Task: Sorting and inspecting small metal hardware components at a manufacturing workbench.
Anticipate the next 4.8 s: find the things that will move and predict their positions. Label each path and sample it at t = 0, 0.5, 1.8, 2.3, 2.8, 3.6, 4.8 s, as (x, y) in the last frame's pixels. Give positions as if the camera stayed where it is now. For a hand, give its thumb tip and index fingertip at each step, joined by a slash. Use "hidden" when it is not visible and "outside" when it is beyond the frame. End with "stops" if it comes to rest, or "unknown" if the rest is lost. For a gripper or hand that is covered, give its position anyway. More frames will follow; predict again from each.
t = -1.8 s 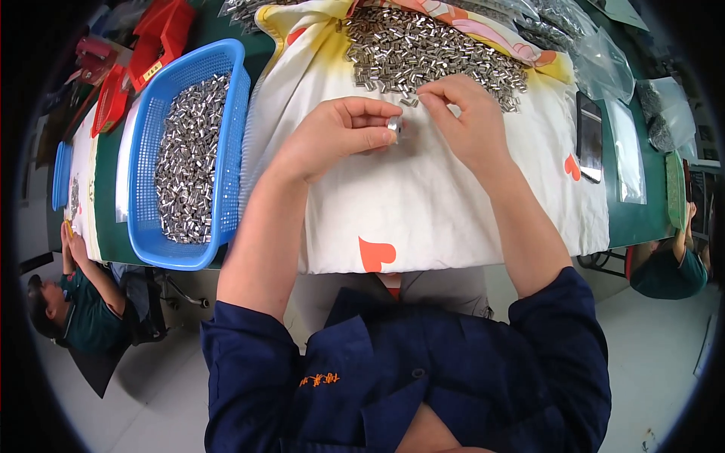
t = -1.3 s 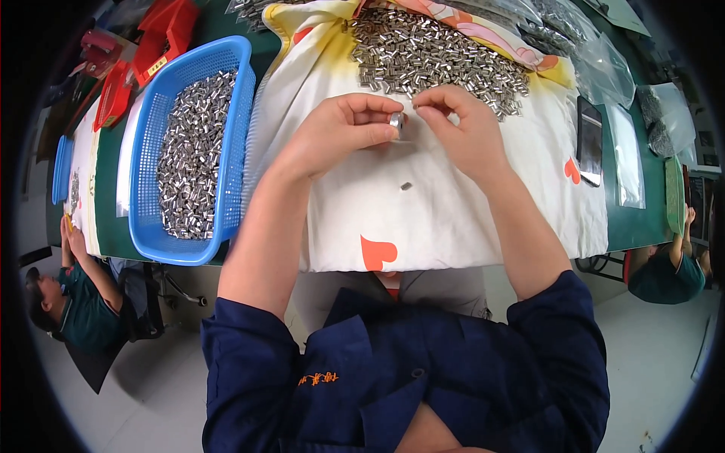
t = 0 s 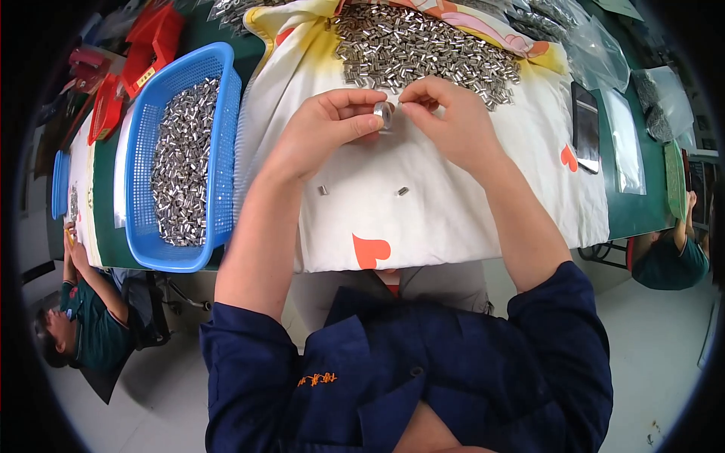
round metal ring gauge: (383, 116) (381, 116) (379, 83) (380, 97) (393, 115) (395, 129) (388, 117)
small silver metal sleeve: (400, 105) (386, 112) hidden (388, 170) stops
small silver metal sleeve: hidden hidden hidden hidden (407, 107) (406, 114) (380, 171)
left hand: (376, 120)/(383, 100) (376, 123)/(382, 99) (369, 85)/(376, 67) (371, 100)/(380, 80) (384, 118)/(390, 97) (392, 135)/(399, 114) (382, 121)/(387, 100)
right hand: (411, 110)/(406, 104) (401, 117)/(402, 115) (354, 209)/(330, 198) (414, 116)/(415, 112) (419, 107)/(412, 98) (411, 118)/(407, 109) (403, 119)/(401, 113)

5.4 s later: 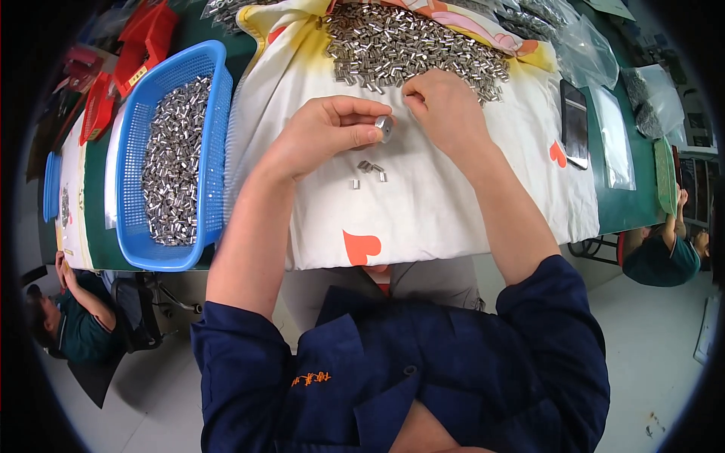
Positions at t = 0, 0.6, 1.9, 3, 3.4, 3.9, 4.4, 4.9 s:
round metal ring gauge: (384, 128) (377, 113) (376, 112) (391, 153) (379, 129) (372, 115) (369, 113) (363, 109)
small silver metal sleeve: hidden (388, 110) (382, 111) (360, 149) (353, 163) stops
small silver metal sleeve: hidden hidden hidden hidden (383, 87) (378, 113) stops
left hand: (377, 134)/(386, 114) (369, 117)/(376, 97) (369, 114)/(378, 95) (381, 160)/(394, 140) (373, 139)/(385, 117) (366, 118)/(369, 98) (363, 119)/(366, 98) (356, 118)/(362, 94)
right hand: (412, 97)/(412, 93) (401, 114)/(395, 107) (395, 116)/(391, 108) (387, 92)/(392, 89) (394, 93)/(396, 89) (389, 120)/(390, 113) (388, 114)/(385, 109) (387, 113)/(385, 108)

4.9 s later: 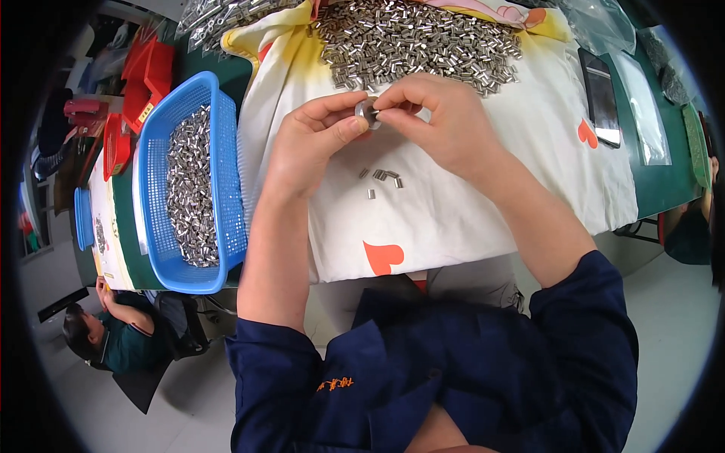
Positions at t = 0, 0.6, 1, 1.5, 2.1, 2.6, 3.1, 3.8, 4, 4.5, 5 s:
round metal ring gauge: (367, 113) (362, 118) (363, 121) (370, 108) (373, 107) (381, 126) (402, 166) (375, 107) (372, 111) (377, 120) (398, 141)
small silver metal sleeve: (375, 113) (368, 118) (370, 113) (379, 102) (391, 87) (626, 14) hidden hidden hidden hidden hidden
small silver metal sleeve: hidden hidden hidden hidden hidden (410, 95) (407, 92) (381, 105) (376, 109) (385, 113) (381, 133)
left hand: (360, 124)/(364, 97) (355, 122)/(357, 98) (357, 126)/(360, 102) (358, 117)/(362, 94) (367, 115)/(368, 93) (379, 137)/(384, 109) (397, 177)/(411, 150) (374, 118)/(374, 92) (373, 120)/(373, 94) (382, 134)/(382, 108) (395, 159)/(401, 134)
right hand: (389, 115)/(388, 109) (377, 123)/(386, 116) (374, 122)/(389, 125) (375, 113)/(381, 109) (407, 98)/(402, 89) unknown

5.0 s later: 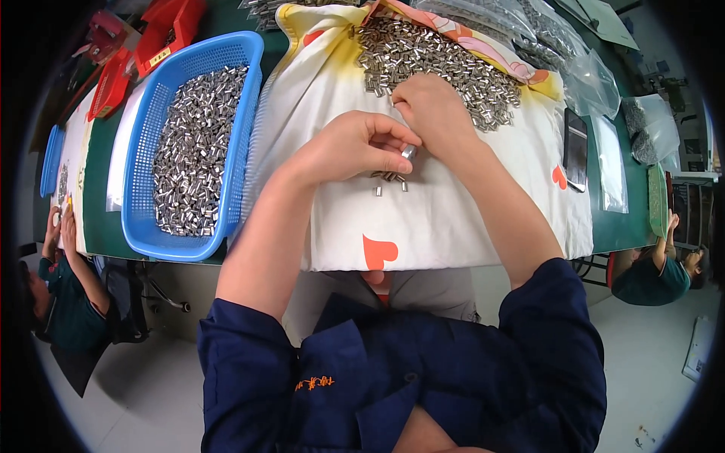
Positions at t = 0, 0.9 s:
round metal ring gauge: (409, 153) (395, 122)
small silver metal sleeve: (395, 142) (381, 172)
small silver metal sleeve: (393, 102) (402, 121)
left hand: (404, 167)/(411, 147) (395, 131)/(396, 110)
right hand: (404, 100)/(403, 96) (414, 125)/(413, 120)

